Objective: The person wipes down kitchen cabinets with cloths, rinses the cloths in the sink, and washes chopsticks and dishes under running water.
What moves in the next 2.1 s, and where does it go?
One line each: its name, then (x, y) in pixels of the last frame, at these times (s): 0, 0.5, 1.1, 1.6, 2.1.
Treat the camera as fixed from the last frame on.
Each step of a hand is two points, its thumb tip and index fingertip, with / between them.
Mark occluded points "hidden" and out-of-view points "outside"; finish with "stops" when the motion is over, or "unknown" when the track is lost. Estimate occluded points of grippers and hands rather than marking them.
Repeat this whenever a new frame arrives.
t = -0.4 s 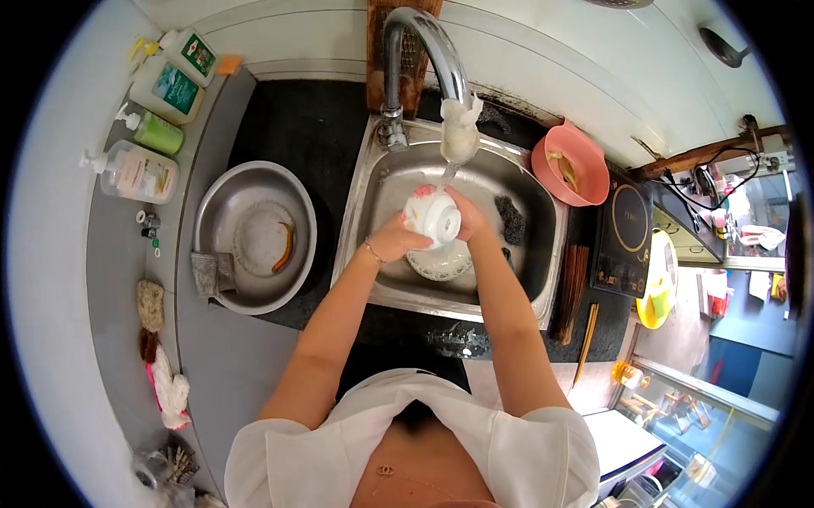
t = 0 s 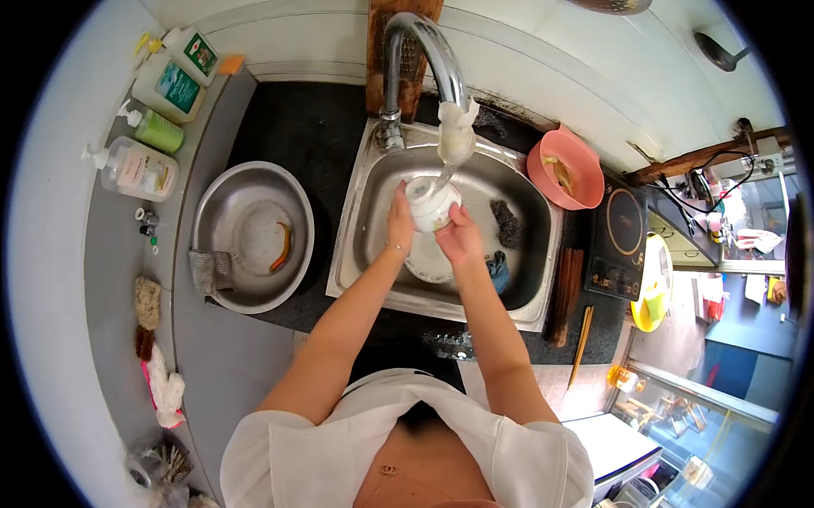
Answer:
white bowl with pink flowers: (431, 203) (441, 212) (437, 218) (427, 224) (428, 228)
left hand: (414, 197)/(404, 184) (434, 184)/(443, 191) (440, 196)/(440, 193) (424, 201)/(421, 193) (430, 193)/(437, 205)
right hand: (456, 202)/(448, 190) (437, 227)/(437, 221) (438, 212)/(441, 212) (432, 240)/(433, 237) (440, 228)/(432, 225)

